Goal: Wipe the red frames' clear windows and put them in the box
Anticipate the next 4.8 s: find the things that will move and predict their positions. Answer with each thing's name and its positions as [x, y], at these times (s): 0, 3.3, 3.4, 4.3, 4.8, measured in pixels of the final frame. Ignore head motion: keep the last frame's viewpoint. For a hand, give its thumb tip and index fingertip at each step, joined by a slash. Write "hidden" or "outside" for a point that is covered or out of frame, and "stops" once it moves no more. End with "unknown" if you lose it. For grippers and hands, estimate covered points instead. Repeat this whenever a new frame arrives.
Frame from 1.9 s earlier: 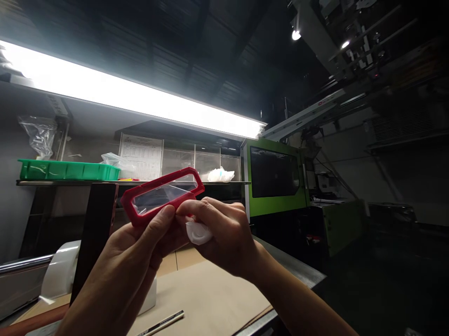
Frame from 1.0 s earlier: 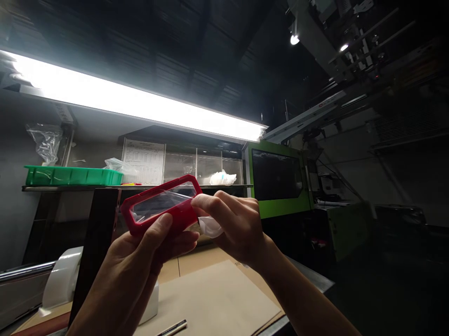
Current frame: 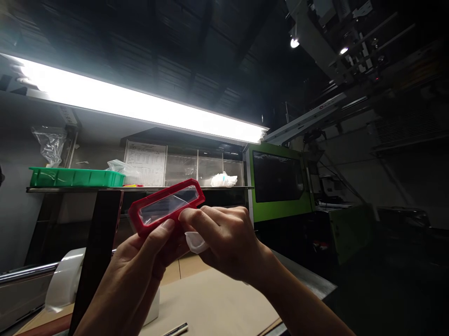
white wiping cloth: [196, 243] hidden hidden outside [182, 275]

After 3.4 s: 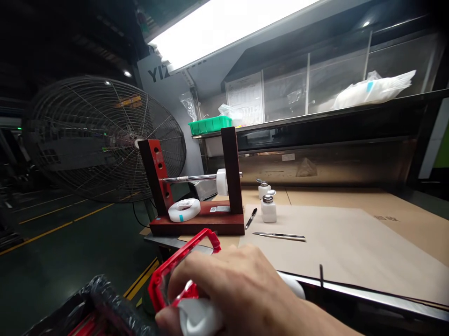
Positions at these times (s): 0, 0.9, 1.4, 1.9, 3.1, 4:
red frame with clear window: [182, 267] [216, 250] [302, 101] hidden outside [258, 48]
white wiping cloth: [199, 316] [258, 258] [340, 191] hidden hidden [421, 139]
right hand: [160, 328]/[175, 302] [214, 238]/[222, 246] [302, 116]/[300, 122] unknown

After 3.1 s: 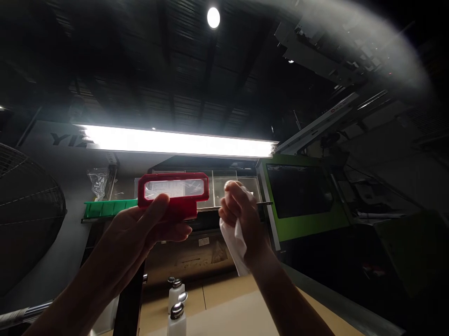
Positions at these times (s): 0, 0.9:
red frame with clear window: [173, 193] [168, 210]
white wiping cloth: [235, 238] [222, 266]
left hand: [175, 195]/[186, 210] [167, 216]/[180, 223]
right hand: [226, 185]/[224, 195] [204, 211]/[192, 209]

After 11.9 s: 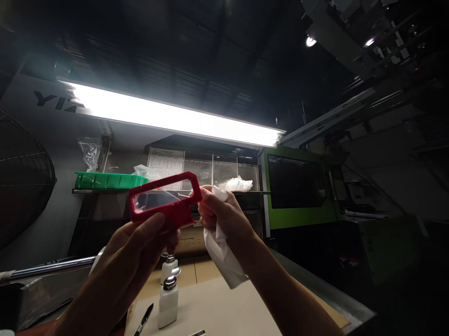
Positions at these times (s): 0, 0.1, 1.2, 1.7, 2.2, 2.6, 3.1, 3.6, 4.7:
red frame with clear window: [165, 200] [169, 189] [166, 157] [163, 161] [161, 162] [156, 163] [150, 210] outside hidden
white wiping cloth: [222, 247] [218, 248] [200, 225] [194, 237] [204, 232] [205, 235] outside outside outside
left hand: [171, 215]/[177, 220] [176, 203]/[183, 210] [175, 175]/[178, 178] [170, 175]/[172, 186] [171, 175]/[173, 179] [167, 174]/[169, 185] [161, 226]/[160, 235] outside unknown
right hand: [196, 191]/[212, 211] [195, 190]/[211, 208] [183, 173]/[194, 187] [185, 178]/[195, 190] [179, 179]/[195, 197] [196, 170]/[192, 184] outside outside outside

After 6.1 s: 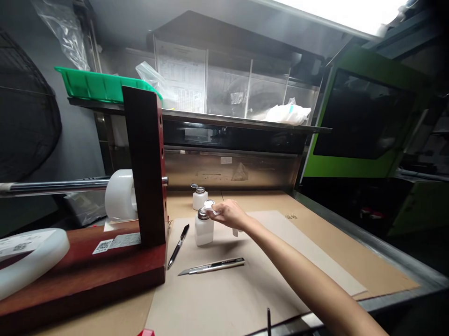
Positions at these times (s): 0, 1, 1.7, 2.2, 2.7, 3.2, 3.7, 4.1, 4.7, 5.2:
white wiping cloth: [212, 209] [226, 215] hidden hidden hidden hidden hidden hidden hidden hidden
right hand: [207, 213]/[217, 220] [207, 200]/[213, 210] unknown

